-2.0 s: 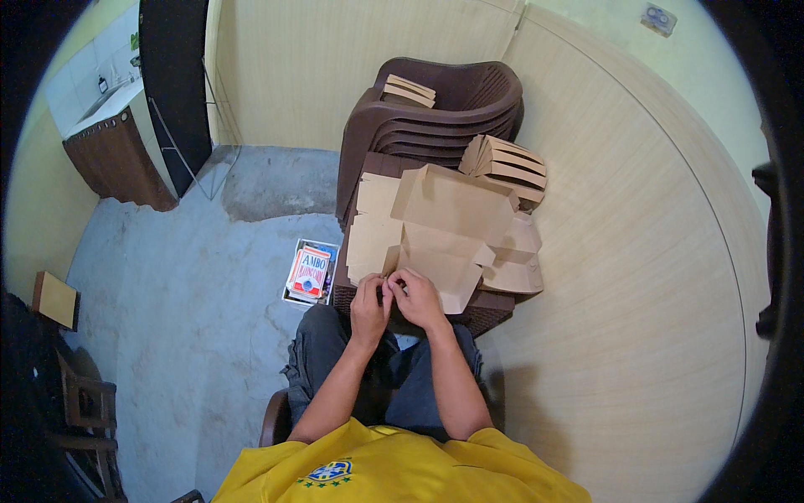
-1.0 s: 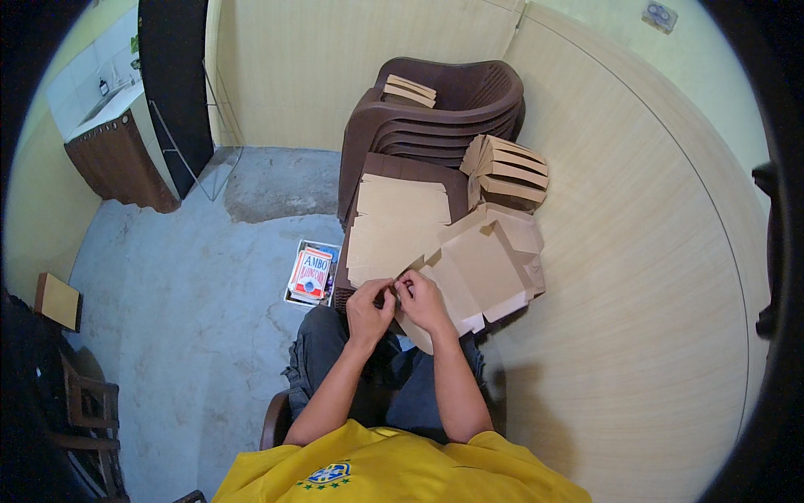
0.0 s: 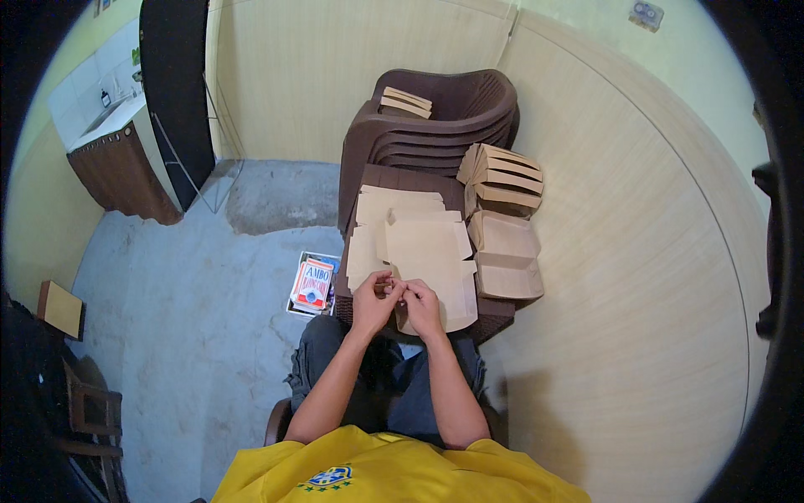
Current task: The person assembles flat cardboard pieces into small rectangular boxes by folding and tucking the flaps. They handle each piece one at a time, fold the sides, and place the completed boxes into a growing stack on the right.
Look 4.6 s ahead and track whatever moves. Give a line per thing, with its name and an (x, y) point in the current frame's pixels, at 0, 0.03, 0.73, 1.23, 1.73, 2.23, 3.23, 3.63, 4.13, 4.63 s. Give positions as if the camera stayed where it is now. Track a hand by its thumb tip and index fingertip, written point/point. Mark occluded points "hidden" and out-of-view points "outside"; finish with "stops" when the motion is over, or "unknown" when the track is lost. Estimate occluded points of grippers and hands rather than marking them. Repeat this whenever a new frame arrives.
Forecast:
brown cardboard clamshell box: (430, 264) (430, 263) (437, 264) (438, 276) (439, 281) (437, 293) (440, 285) (431, 278) (409, 272) (396, 269)
left hand: (397, 283)/(390, 277) (398, 282)/(391, 275) (389, 281)/(384, 275) (392, 288)/(384, 280) (392, 292)/(382, 287) (393, 298)/(384, 291) (392, 288)/(386, 279) (385, 279)/(382, 276) (366, 269)/(356, 267) (439, 308)/(432, 287)
right hand: (399, 288)/(398, 280) (399, 287)/(397, 280) (408, 279)/(404, 272) (404, 293)/(404, 288) (403, 301)/(401, 295) (411, 297)/(408, 289) (397, 286)/(396, 286) (406, 283)/(413, 289) (448, 276)/(456, 274) (446, 272)/(453, 269)

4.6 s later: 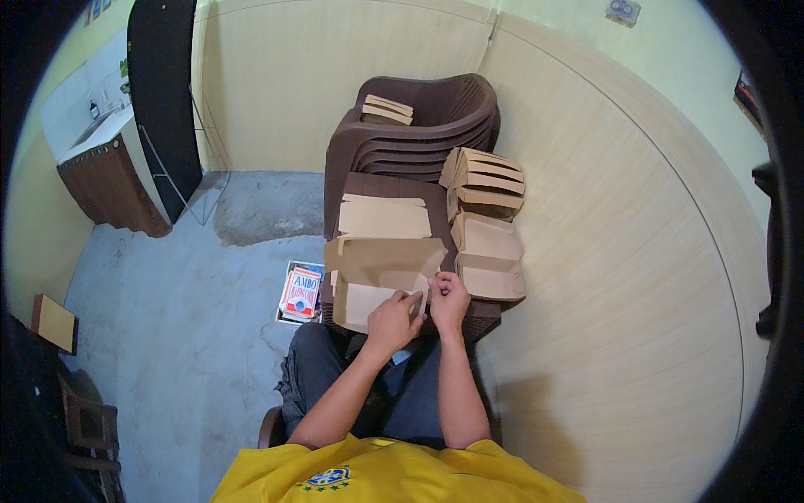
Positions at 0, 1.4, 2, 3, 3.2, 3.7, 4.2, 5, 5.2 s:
brown cardboard clamshell box: (381, 279) (375, 273) (370, 279) (373, 277) (375, 276) (372, 280) (377, 282) (378, 257) (380, 255)
left hand: (424, 315)/(417, 295) (401, 284)/(402, 288) (401, 295)/(401, 294) (408, 296)/(402, 292) (407, 288)/(408, 289) (410, 299)/(405, 290) (413, 299)/(408, 293) (410, 261)/(412, 262) (410, 266)/(409, 263)
right hand: (431, 280)/(437, 277) (414, 295)/(426, 280) (410, 293)/(423, 284) (413, 290)/(416, 291) (418, 291)/(421, 291) (418, 294)/(425, 290) (420, 283)/(430, 279) (422, 276)/(431, 263) (422, 277)/(430, 273)

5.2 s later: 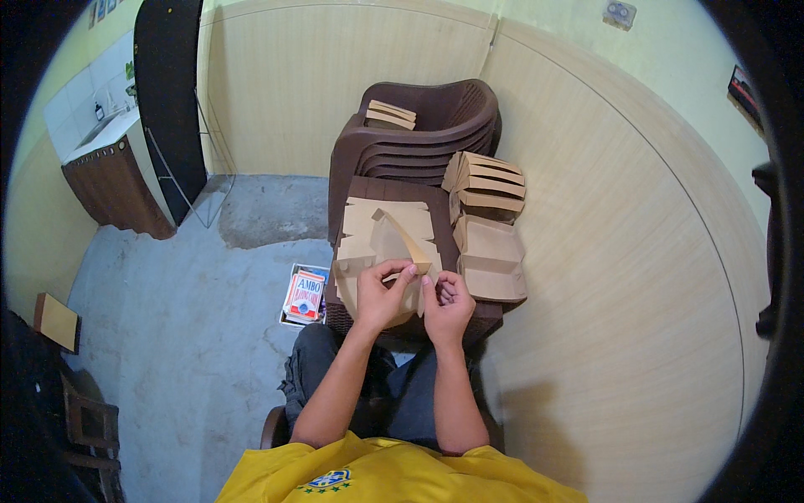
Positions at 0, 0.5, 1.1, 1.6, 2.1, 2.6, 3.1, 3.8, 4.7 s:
brown cardboard clamshell box: (383, 257) (376, 262) (371, 265) (369, 260) (373, 259) (375, 262) (368, 269) stops
left hand: (413, 267)/(412, 264) (415, 281)/(417, 275) (415, 287)/(416, 280) (411, 286)/(408, 279) (405, 284)/(403, 278) (405, 287)/(405, 281) stops
right hand: (425, 278)/(432, 274) (423, 283)/(425, 277) (422, 287)/(426, 285) (420, 287)/(422, 284) (416, 291)/(431, 283) (421, 290)/(438, 291) (423, 288)/(437, 292) (418, 292)/(433, 298) (412, 296)/(433, 296)

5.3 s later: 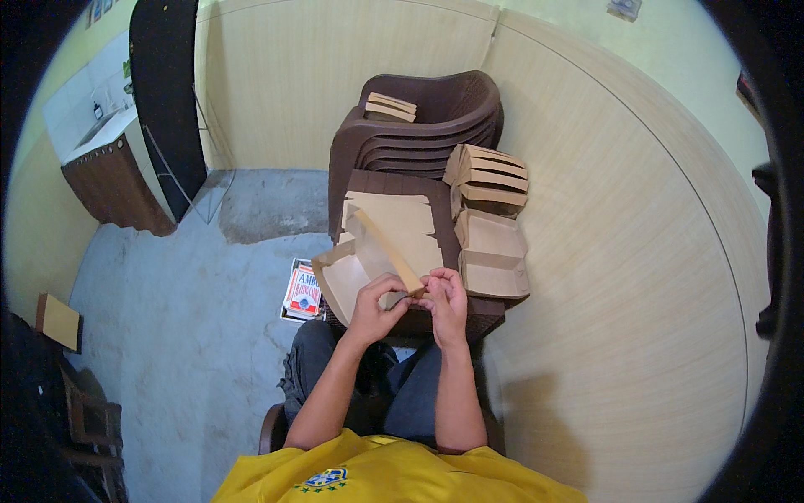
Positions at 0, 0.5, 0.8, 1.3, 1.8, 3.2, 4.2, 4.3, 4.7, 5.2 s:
brown cardboard clamshell box: (364, 265) (390, 259) (388, 258) (370, 279) (365, 281) (385, 247) (374, 248) (372, 251) (364, 257) (361, 256)
left hand: (408, 303)/(410, 291) (388, 321)/(393, 315) (392, 280)/(394, 273) (422, 300)/(424, 297) (409, 301)/(397, 291) (400, 288)/(403, 287) (402, 293)/(401, 291) (401, 292)/(401, 289) stops
right hand: (423, 282)/(432, 273) (443, 275)/(464, 252) (436, 284)/(444, 275) (432, 288)/(433, 288) (424, 287)/(423, 287) (410, 297)/(414, 290) (412, 294)/(417, 289) (413, 294)/(417, 289) (412, 295)/(418, 284) (410, 290)/(417, 280)

